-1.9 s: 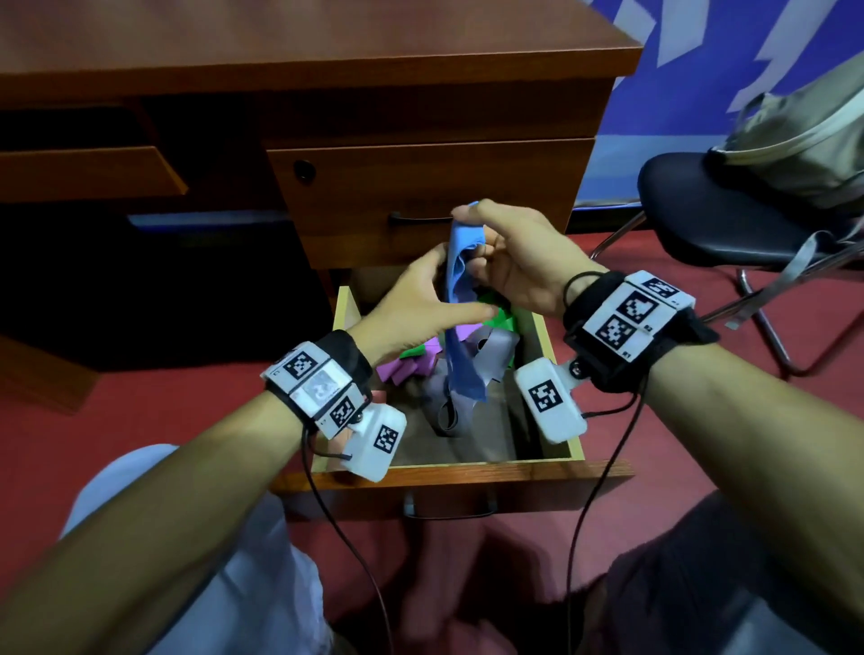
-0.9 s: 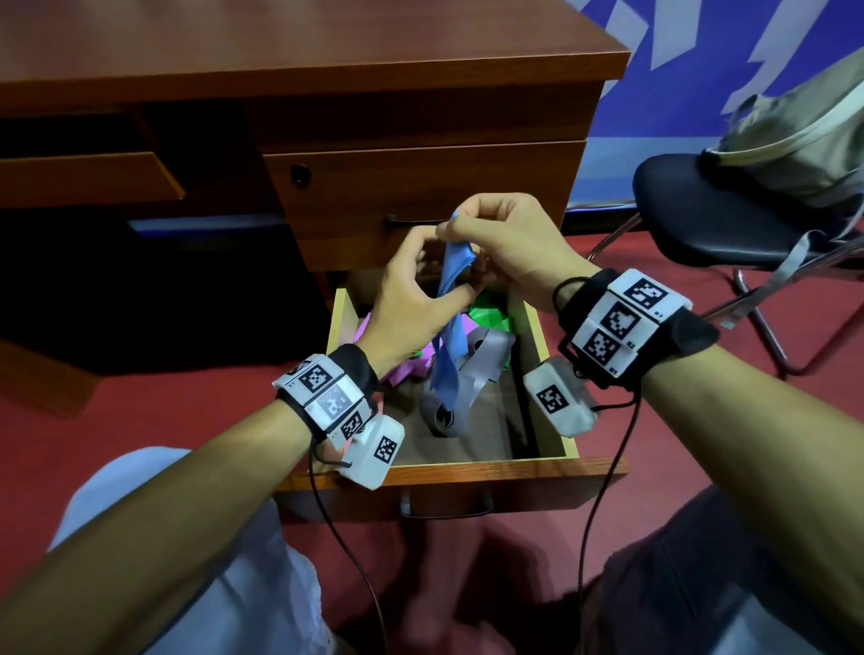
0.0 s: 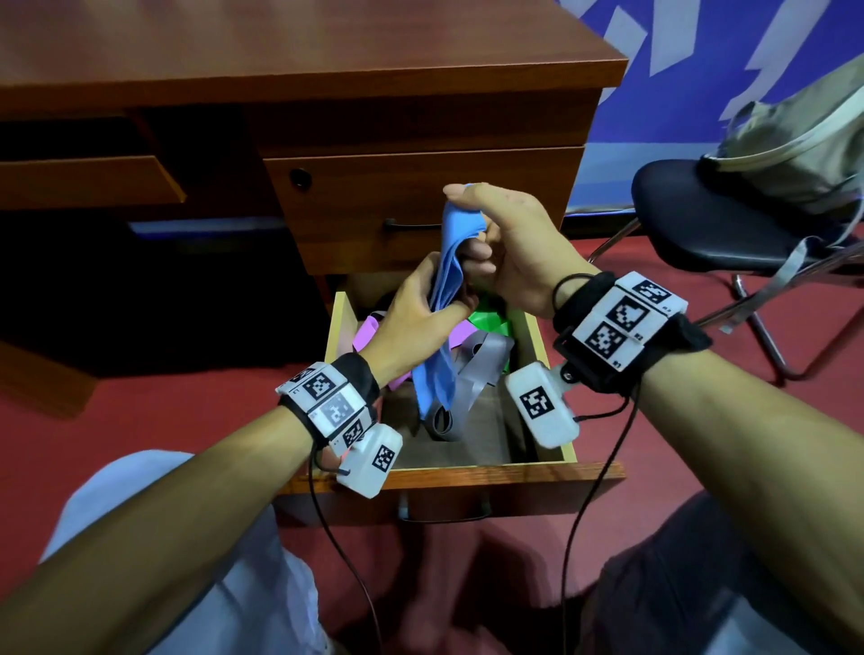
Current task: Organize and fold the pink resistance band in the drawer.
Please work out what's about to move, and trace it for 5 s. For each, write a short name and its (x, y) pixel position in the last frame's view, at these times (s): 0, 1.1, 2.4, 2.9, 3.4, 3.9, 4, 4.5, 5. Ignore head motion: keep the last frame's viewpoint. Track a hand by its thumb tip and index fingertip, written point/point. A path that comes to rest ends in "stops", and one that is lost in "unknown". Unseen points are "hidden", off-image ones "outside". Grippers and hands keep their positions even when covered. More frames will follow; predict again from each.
blue resistance band: (443, 297) (464, 279) (502, 265) (496, 265) (451, 350) (444, 359) stops
left hand: (471, 297)/(469, 268) (481, 305)/(472, 298) (423, 342)/(437, 342) (399, 329)/(397, 322) (432, 335)/(427, 324) (435, 330)/(431, 321) (434, 330)/(431, 321) (386, 298)/(427, 331) (419, 326)/(430, 327)
right hand: (452, 201)/(449, 208) (474, 170)/(482, 179) (577, 140)/(593, 166) (557, 154)/(573, 167) (447, 309)/(465, 311) (424, 314)/(446, 324) (423, 310)/(443, 324) (414, 328)/(441, 329) (443, 313)/(446, 322)

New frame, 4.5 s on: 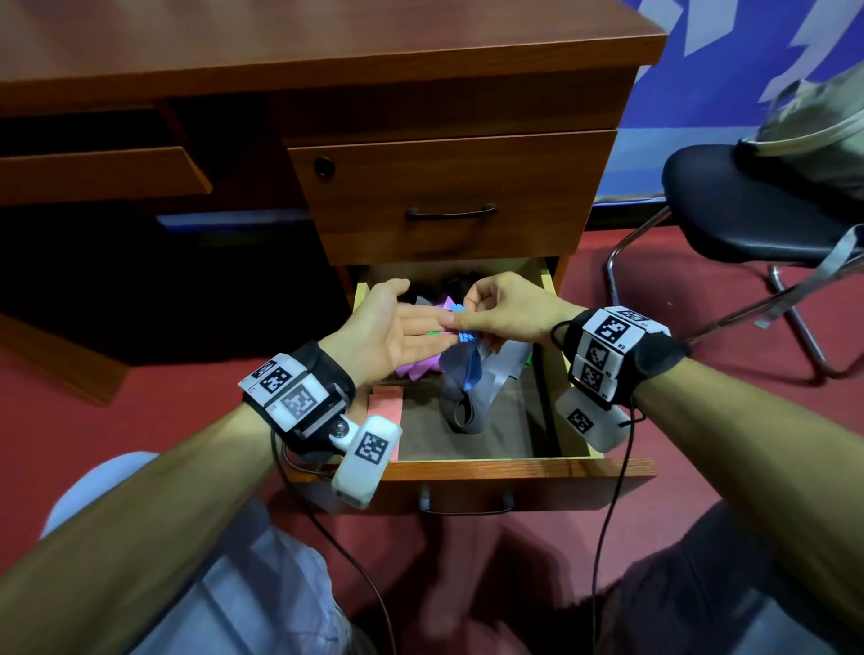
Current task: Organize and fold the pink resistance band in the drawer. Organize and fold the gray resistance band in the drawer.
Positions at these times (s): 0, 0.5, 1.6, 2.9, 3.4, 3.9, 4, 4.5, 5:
blue resistance band: (463, 351) (466, 348) (556, 305) (428, 423) (426, 432) (419, 424) stops
gray resistance band bundle: (479, 390) (479, 390) (476, 312) (459, 316) (459, 316) (449, 310) (446, 309) (451, 298) (443, 306)
left hand: (409, 288)/(451, 321) (443, 317)/(453, 318) (434, 314)/(455, 285) unknown
right hand: (438, 318)/(465, 320) (467, 303)/(470, 313) (516, 255)/(534, 260) (430, 383)/(424, 382) (425, 394)/(420, 390) (436, 315)/(448, 304) (445, 325)/(458, 301) (455, 279)/(460, 290) (462, 324)/(463, 310)

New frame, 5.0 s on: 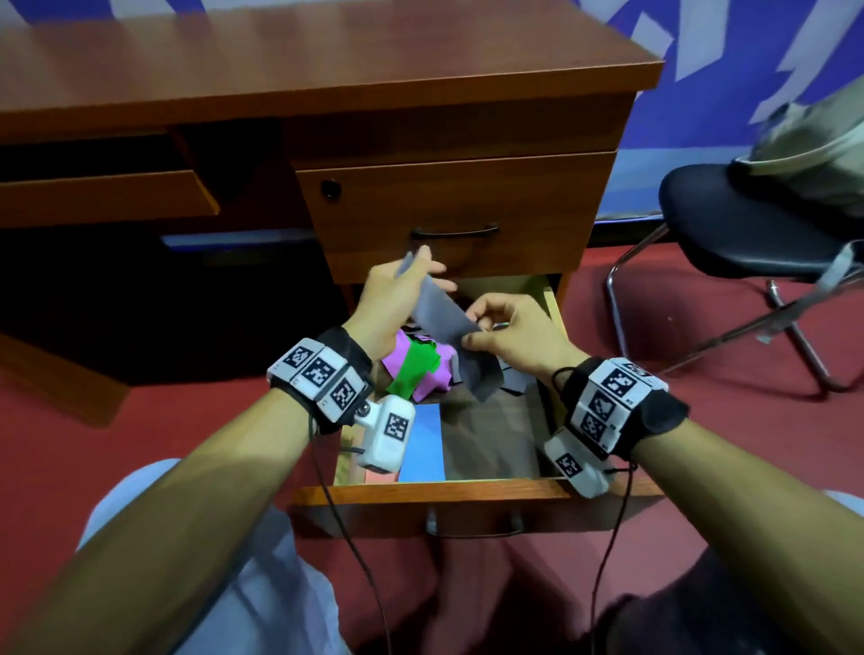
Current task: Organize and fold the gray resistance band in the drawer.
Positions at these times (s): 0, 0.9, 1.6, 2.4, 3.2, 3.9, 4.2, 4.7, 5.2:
gray resistance band bundle: (450, 324) (490, 328) (426, 305) (419, 313) (488, 348) (490, 361) stops
left hand: (425, 253)/(443, 274) (451, 271)/(459, 272) (396, 229)/(401, 254) (400, 249)/(407, 273) (476, 311)/(477, 315) (484, 309)/(486, 311) (486, 311)/(485, 312) (481, 305)/(484, 307) (489, 288)/(492, 296)
right hand: (468, 342)/(470, 328) (483, 290)/(490, 291) (468, 361)/(468, 349) (475, 362)/(469, 362) (496, 305)/(484, 284) (496, 314)/(490, 294) (496, 316)/(491, 297) (492, 310)/(495, 306) (491, 298)/(505, 317)

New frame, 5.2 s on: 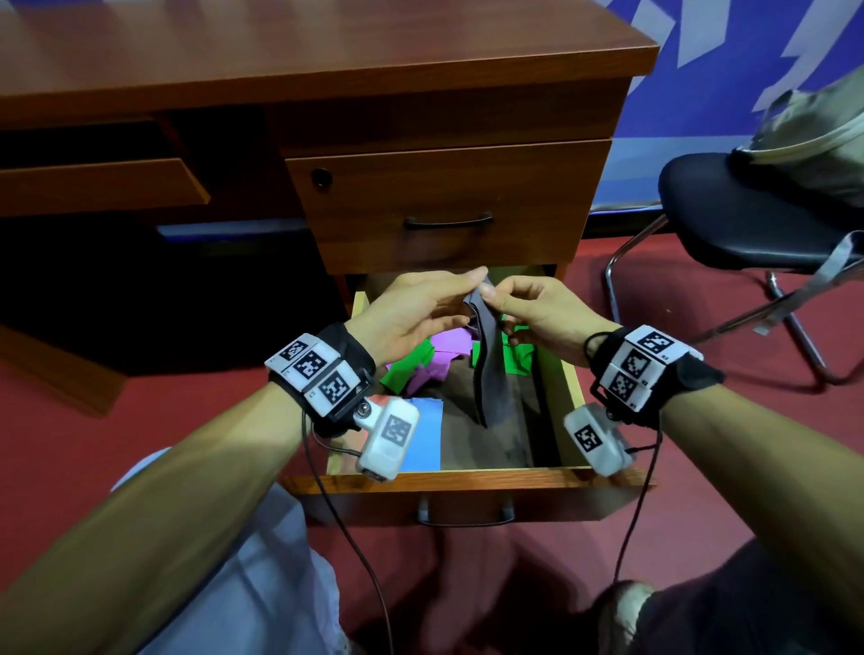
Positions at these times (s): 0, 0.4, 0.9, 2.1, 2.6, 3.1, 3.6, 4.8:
gray resistance band bundle: (487, 351) (452, 313) (427, 318) (426, 332) (467, 305) (485, 350) (481, 350) (471, 346)
left hand: (480, 278)/(483, 287) (431, 260)/(436, 265) (404, 270)/(406, 282) (412, 276)/(414, 285) (437, 287)/(435, 285) (467, 305)/(466, 303) (470, 301)/(474, 301) (464, 308)/(466, 304)
right hand: (481, 289)/(496, 308) (486, 300)/(495, 314) (462, 345)/(462, 328) (481, 343)/(483, 344) (502, 205)/(497, 223) (480, 292)/(489, 299) (482, 282)/(490, 292) (475, 283)/(476, 289)

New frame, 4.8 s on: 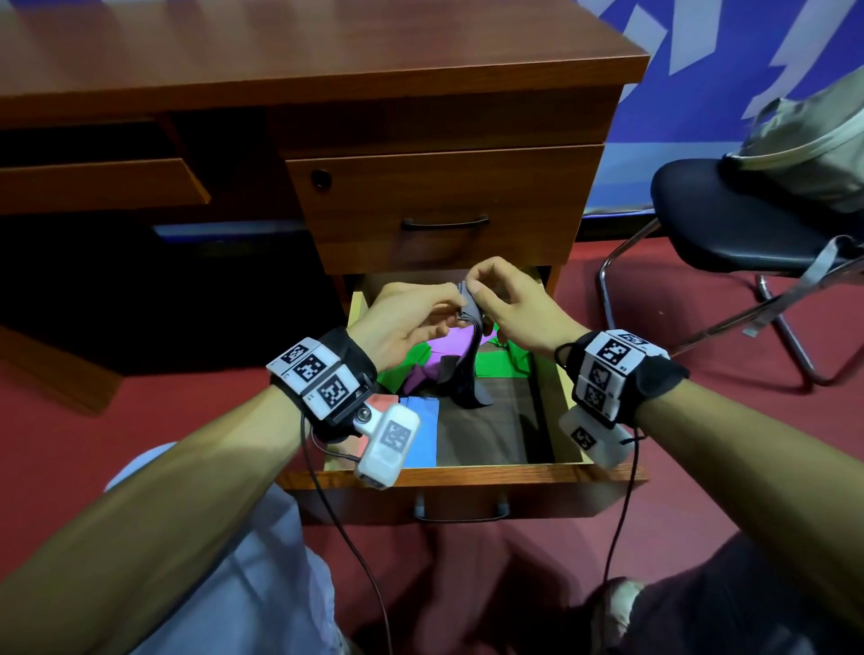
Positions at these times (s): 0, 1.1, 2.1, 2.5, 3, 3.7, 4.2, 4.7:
gray resistance band bundle: (467, 344) (357, 289) (449, 305) (459, 328) (462, 333) (459, 328) (460, 334) (465, 340)
left hand: (461, 306)/(462, 303) (332, 222)/(340, 236) (439, 273)/(442, 269) (453, 290)/(459, 292) (454, 288)/(462, 286) (448, 284)/(453, 282) (456, 292)/(459, 290) (455, 285)/(471, 279)
right hand: (472, 282)/(473, 289) (433, 332)/(428, 319) (491, 258)/(491, 270) (478, 269)/(480, 287) (484, 273)/(495, 292) (475, 272)/(483, 297) (471, 279)/(476, 302) (470, 256)/(487, 295)

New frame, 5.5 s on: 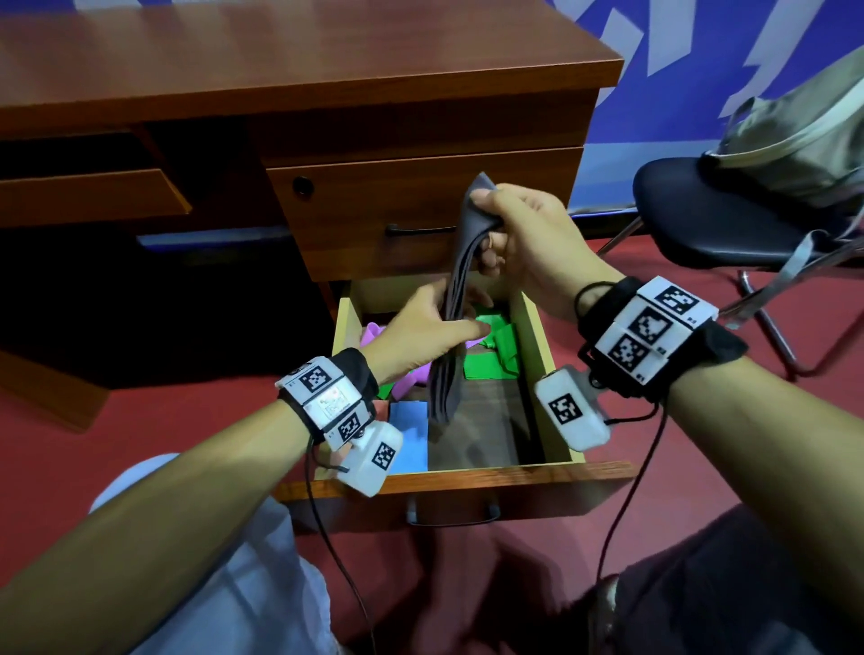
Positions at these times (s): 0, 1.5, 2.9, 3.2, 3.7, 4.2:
gray resistance band bundle: (458, 294) (479, 347) (465, 360) (467, 349) (460, 350) (471, 336)
left hand: (485, 328)/(483, 309) (458, 336)/(457, 332) (439, 313)/(447, 318) (427, 338)/(453, 328) (459, 378)/(457, 356) (461, 370)/(455, 368)
right hand: (474, 198)/(486, 215) (488, 309)/(508, 318) (445, 327)/(480, 335) (468, 336)/(482, 334) (477, 317)/(475, 317) (480, 290)/(481, 299)

